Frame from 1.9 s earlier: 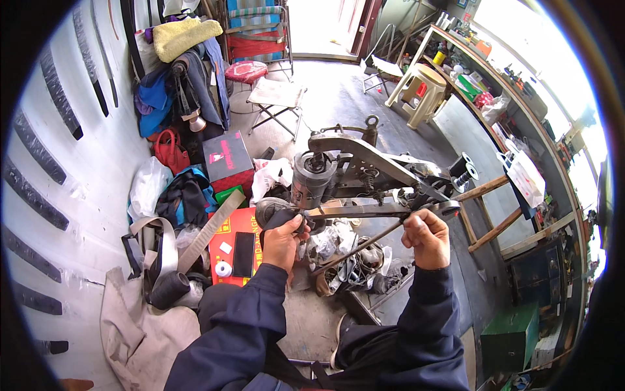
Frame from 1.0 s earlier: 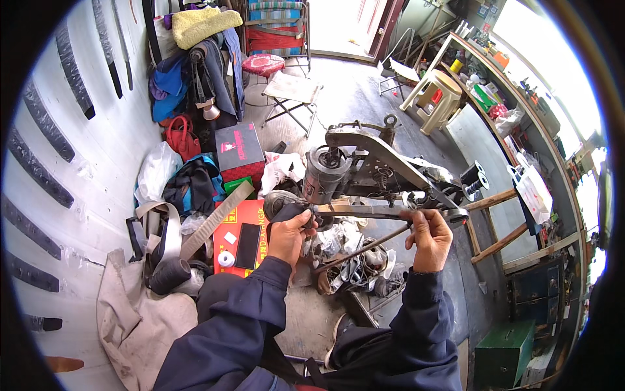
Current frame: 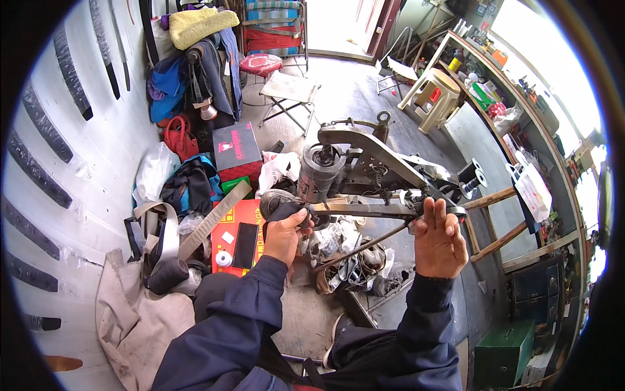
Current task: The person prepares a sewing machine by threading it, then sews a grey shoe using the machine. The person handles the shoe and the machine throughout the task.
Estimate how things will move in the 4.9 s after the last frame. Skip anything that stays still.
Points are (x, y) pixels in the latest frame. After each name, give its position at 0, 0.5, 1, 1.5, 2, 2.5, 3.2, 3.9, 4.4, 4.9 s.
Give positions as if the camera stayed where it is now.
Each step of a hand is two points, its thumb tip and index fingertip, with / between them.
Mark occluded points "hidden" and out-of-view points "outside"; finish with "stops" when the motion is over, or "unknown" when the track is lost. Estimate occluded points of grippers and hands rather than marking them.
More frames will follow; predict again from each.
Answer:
sewing machine hand crank wheel: (449, 212) (446, 216) (445, 216) (444, 216) (439, 217) (436, 218) (433, 220) (438, 220) stops
right hand: (460, 231)/(453, 232) (437, 220)/(432, 227) (433, 220)/(428, 227) (430, 221)/(426, 229) (432, 222)/(426, 224) (438, 224)/(432, 224) (451, 229)/(451, 219) (453, 243)/(461, 237) (419, 240)/(426, 237) (418, 238)/(418, 241)

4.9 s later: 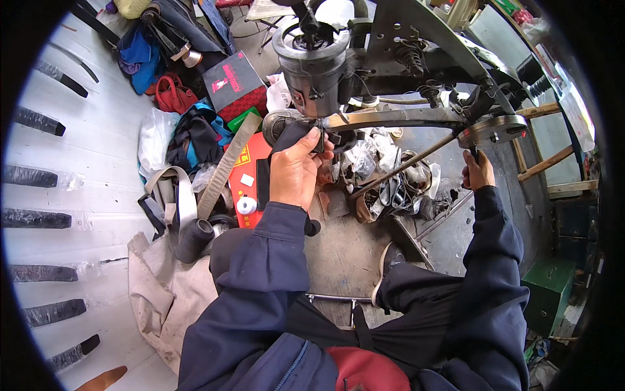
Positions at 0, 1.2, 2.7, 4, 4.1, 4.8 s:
left hand: (312, 130)/(319, 130) (315, 130)/(321, 129) (317, 133)/(325, 132) (315, 132)/(322, 131) (315, 132)/(321, 130) (327, 132)/(335, 131)
right hand: (467, 152)/(466, 156) (512, 128)/(510, 124) (468, 153)/(471, 151) (507, 137)/(512, 140) (505, 138)/(510, 141) (374, 164)/(382, 123)

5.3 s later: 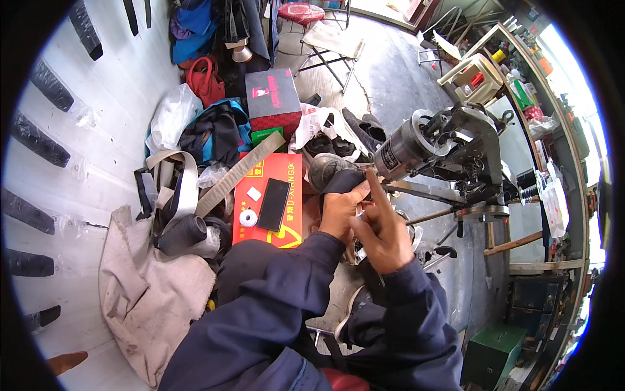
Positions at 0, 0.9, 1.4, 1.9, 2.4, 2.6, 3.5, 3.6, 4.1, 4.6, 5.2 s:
left hand: (366, 182)/(372, 182) (367, 180)/(369, 180) (366, 183)/(369, 178) (368, 183)/(368, 180) (367, 184)/(370, 180) (367, 182)/(371, 179) (368, 183)/(368, 181) (366, 183)/(368, 181) (360, 184)/(365, 184) stops
right hand: (360, 226)/(377, 178) (498, 217)/(495, 220) (470, 224)/(468, 229) (503, 218)/(501, 221) (454, 225)/(454, 231) (458, 228)/(462, 231) (376, 186)/(391, 175) (394, 178)/(399, 181) (458, 229)/(465, 229) (486, 217)/(487, 215) (447, 226)/(445, 227)

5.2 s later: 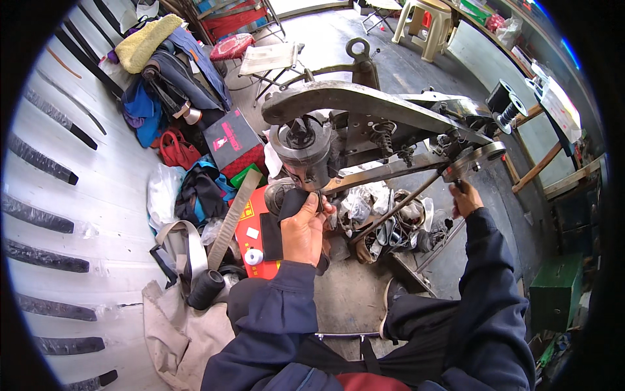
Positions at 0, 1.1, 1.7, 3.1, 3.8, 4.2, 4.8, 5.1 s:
right hand: (451, 187)/(451, 188) (493, 155)/(493, 157) (448, 188)/(449, 190) (446, 187)/(450, 184) (449, 187)/(451, 182) (452, 182)/(453, 177) (501, 157)/(506, 159) (500, 158)/(504, 153)

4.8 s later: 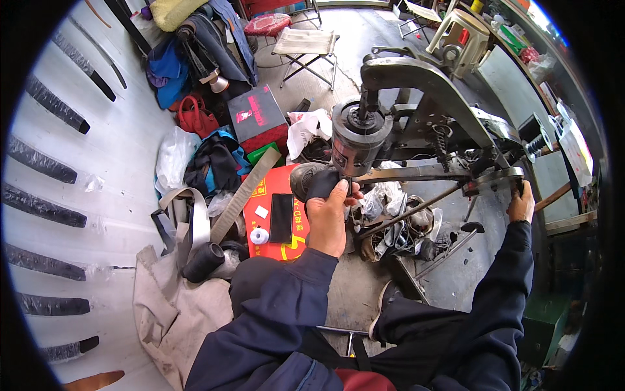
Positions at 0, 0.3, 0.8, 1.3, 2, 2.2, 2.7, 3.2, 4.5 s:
right hand: (516, 184)/(519, 186) (514, 184)/(518, 180) (488, 192)/(493, 193) (493, 192)/(493, 189) (460, 205)/(461, 201) (500, 188)/(499, 185) (463, 203)/(470, 197) (376, 198)/(371, 199) (349, 187)/(343, 192)

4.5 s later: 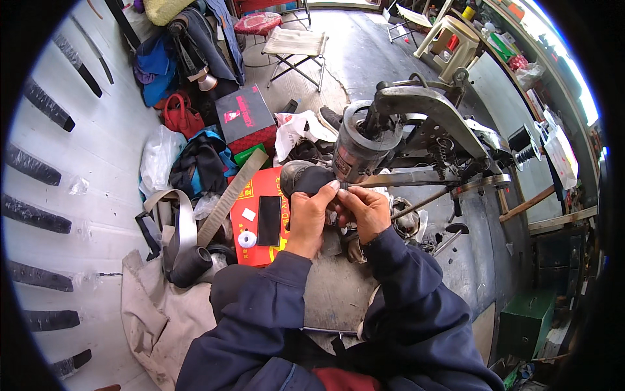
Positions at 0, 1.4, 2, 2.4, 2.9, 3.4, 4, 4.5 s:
left hand: (334, 182)/(338, 195) (332, 183)/(341, 192) (332, 178)/(341, 190) (333, 179)/(340, 184) stops
right hand: (342, 191)/(336, 196) (478, 193)/(478, 189) (464, 198)/(465, 198) (449, 211)/(449, 212) (452, 208)/(453, 210) (456, 205)/(457, 207) (490, 192)/(488, 192) (489, 192)/(489, 194)

